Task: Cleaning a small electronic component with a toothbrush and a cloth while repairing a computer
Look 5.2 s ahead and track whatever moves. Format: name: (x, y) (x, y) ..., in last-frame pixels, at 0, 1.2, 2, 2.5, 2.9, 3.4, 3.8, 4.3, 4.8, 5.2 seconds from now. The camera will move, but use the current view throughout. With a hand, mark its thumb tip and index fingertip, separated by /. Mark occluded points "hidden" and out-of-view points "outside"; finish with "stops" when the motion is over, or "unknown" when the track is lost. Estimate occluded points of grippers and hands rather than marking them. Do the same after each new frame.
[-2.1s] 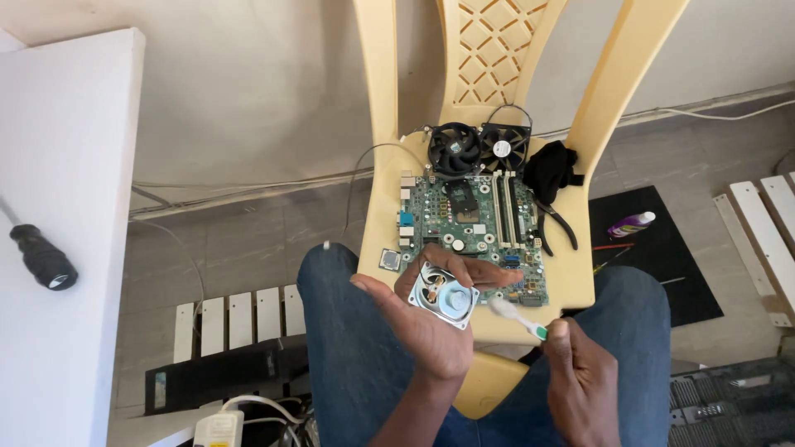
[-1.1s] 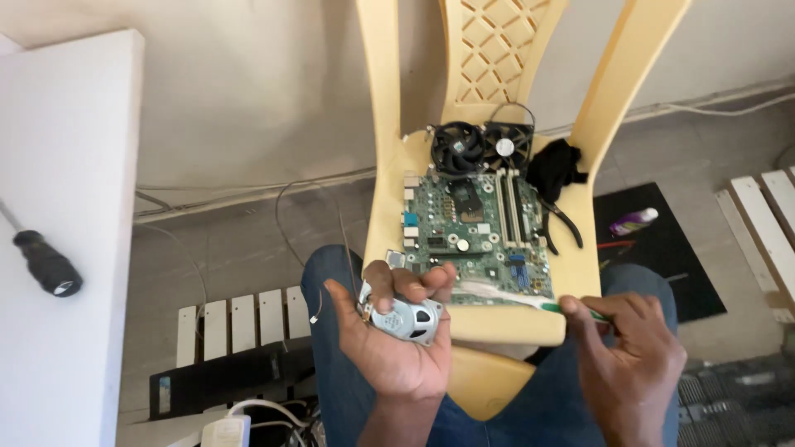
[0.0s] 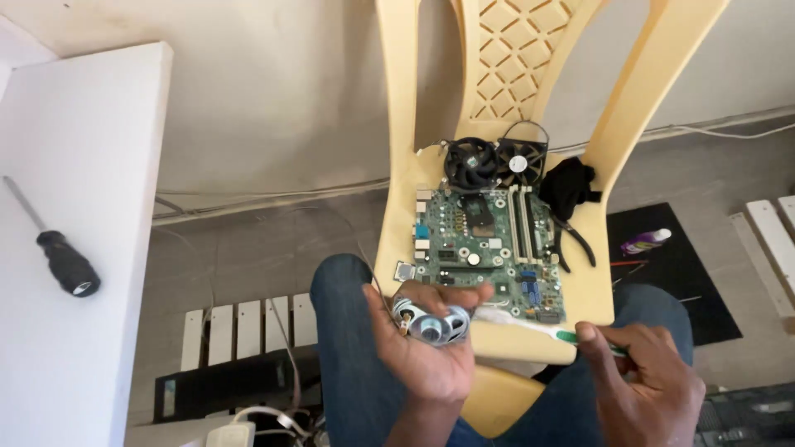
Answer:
small oval speaker with wire: (431, 324) (449, 315) (497, 330) (517, 302) (513, 299) (516, 312) (511, 324) (484, 304) (452, 326) (465, 330)
white and green toothbrush: (553, 332) (527, 346) (584, 332) (568, 331) (565, 331) (574, 355) (570, 346) (585, 248) (549, 261) (549, 261)
black cloth: (568, 185) (568, 185) (568, 185) (568, 185) (568, 185) (568, 185) (568, 185) (568, 185) (586, 157) (534, 376)
left hand: (361, 288)/(442, 313) (375, 287)/(462, 301) (425, 287)/(507, 312) (462, 267)/(511, 282) (446, 268)/(508, 282) (454, 278)/(524, 293) (441, 295)/(505, 305) (455, 276)/(490, 266) (433, 284)/(471, 291) (441, 283)/(485, 292)
right hand: (579, 324)/(579, 333) (496, 378)/(516, 321) (552, 347)/(520, 378) (556, 343)/(538, 349) (558, 348)/(539, 356) (573, 358)/(561, 370) (565, 351)/(550, 356) (577, 265)/(579, 261) (607, 155)/(619, 157) (573, 341)/(554, 316)

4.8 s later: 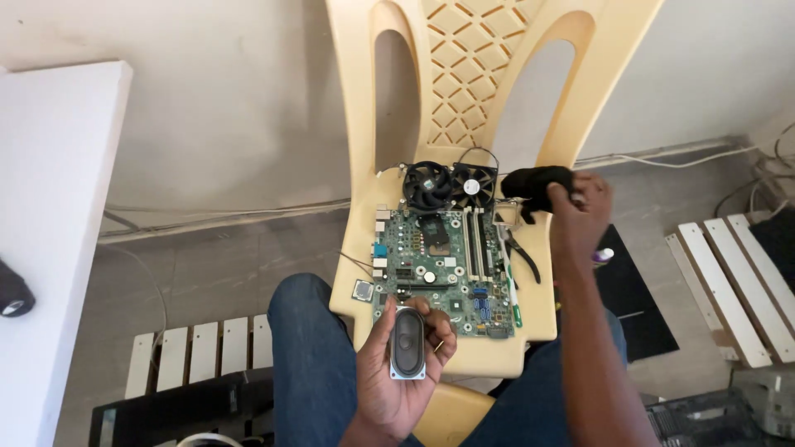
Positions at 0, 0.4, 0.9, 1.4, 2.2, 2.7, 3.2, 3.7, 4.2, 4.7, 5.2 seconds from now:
small oval speaker with wire: (407, 343) (417, 345) (401, 341) (392, 346) (373, 354) (370, 342) (358, 376) (341, 350) (359, 367) (329, 379) (353, 373)
black cloth: (537, 187) (481, 391) (421, 384) (422, 355) (427, 434) (415, 387) (399, 411) (420, 410) (405, 416) (438, 394) (414, 406)
left hand: (391, 302)/(426, 309) (396, 301)/(437, 309) (373, 318)/(426, 313) (369, 327)/(445, 334) (324, 310)/(397, 321) (333, 324)/(401, 322) (311, 340)/(370, 348) (288, 308)/(341, 318) (301, 328)/(346, 343) (274, 325)/(316, 353) (308, 328)/(357, 341)
right hand: (556, 186)/(566, 189) (516, 356)/(502, 334) (409, 397)/(402, 385) (416, 403)/(408, 398) (433, 438)/(431, 426) (382, 393)/(376, 365) outside/(390, 421) outside/(409, 396) (372, 435)/(366, 414) (415, 383)/(414, 379) (391, 400)/(384, 393)

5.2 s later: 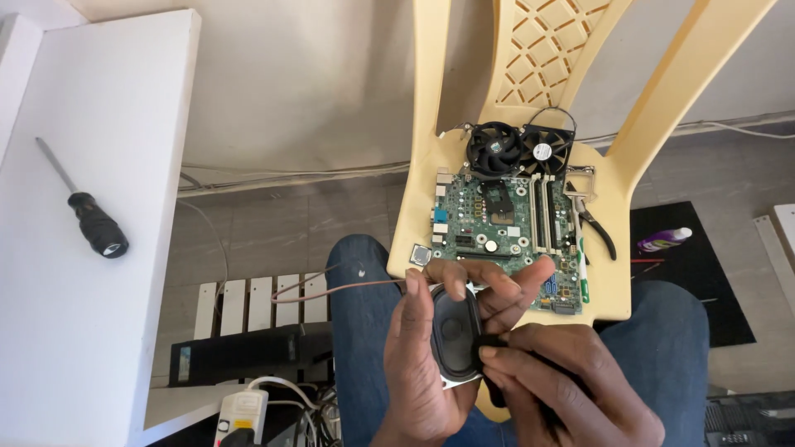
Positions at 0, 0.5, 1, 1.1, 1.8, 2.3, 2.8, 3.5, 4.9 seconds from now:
small oval speaker with wire: (455, 334) (483, 343) (473, 322) (462, 327) (490, 322) (505, 336) (469, 314) (478, 309) (483, 313)
black cloth: (509, 372) (539, 367) (475, 359) (483, 387) (533, 393) (550, 362) (523, 378) (523, 371) (515, 375)
left hand: (406, 284)/(458, 301) (448, 299)/(516, 271) (436, 301)/(512, 281) (407, 291)/(497, 268) (466, 266)/(524, 287) (486, 281)/(542, 302) (449, 264)/(496, 280) (440, 257)/(475, 277) (443, 278)/(476, 291)
right hand: (488, 365)/(480, 357) (506, 321)/(517, 310) (462, 356)/(456, 340) (455, 372)/(453, 351) (512, 351)/(505, 321) (535, 323)/(542, 306) (502, 338)/(509, 325) (505, 343)/(513, 325) (506, 374)/(487, 354)

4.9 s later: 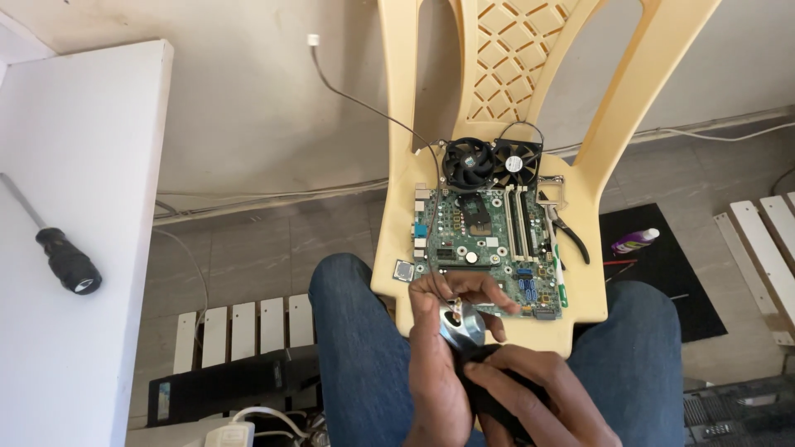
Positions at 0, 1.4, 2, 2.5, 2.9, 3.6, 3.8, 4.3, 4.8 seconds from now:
small oval speaker with wire: (461, 325) (462, 323) (457, 326) (465, 343) (491, 344) (510, 364) (511, 377) (507, 348) (462, 300)
black cloth: (494, 384) (501, 376) (487, 373) (584, 369) (615, 369) (586, 385) (576, 382) (571, 394) (643, 344)
left hand: (420, 293)/(453, 304) (418, 278)/(495, 306) (406, 346)/(495, 317) (456, 311)/(490, 329) (496, 323)/(530, 331) (519, 323)/(516, 371) (525, 326)/(503, 383) (505, 309)/(496, 374) (434, 271)/(486, 274)
right hand: (486, 383)/(467, 366) (486, 381)/(474, 372) (457, 355)/(458, 340) (577, 348)/(566, 326) (586, 330)/(567, 330) (542, 364)/(531, 360) (537, 364)/(525, 360) (529, 358)/(542, 362) (635, 320)/(644, 310)

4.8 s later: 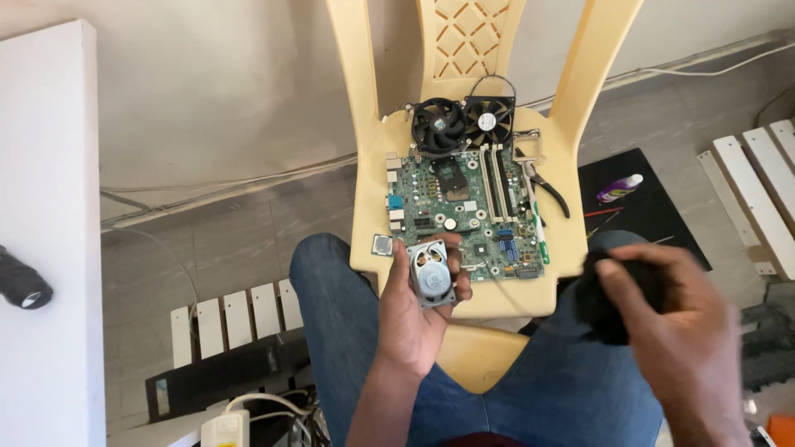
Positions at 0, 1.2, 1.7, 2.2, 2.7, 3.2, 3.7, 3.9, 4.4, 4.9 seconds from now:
small oval speaker with wire: (431, 273) (460, 296) (518, 292) (380, 280) (352, 270) (353, 252) (366, 254) (369, 254) (382, 252) (382, 250)
black cloth: (615, 298) (517, 344) (540, 340) (483, 342) (449, 276) (442, 288) (430, 296) (489, 315) (545, 303) (511, 281)
square CPU chip: (383, 245) (383, 245) (383, 245) (383, 245) (378, 244) (377, 252) (432, 249) (461, 248) (560, 242) (456, 246)
left hand: (398, 246)/(454, 244) (461, 305)/(445, 287) (514, 307)/(517, 258) (381, 278)/(360, 249) (350, 268)/(344, 251) (346, 255)/(341, 231) (360, 253)/(356, 232) (370, 254)/(362, 231) (384, 252)/(370, 233) (472, 262)/(457, 220)
right hand: (606, 274)/(615, 263) (484, 344)/(495, 319) (531, 307)/(523, 317) (454, 310)/(461, 303) (377, 257)/(384, 236) (374, 264)/(387, 248) (400, 249)/(413, 250) (471, 258)/(476, 259) (577, 245)/(536, 239) (469, 224)/(463, 233)

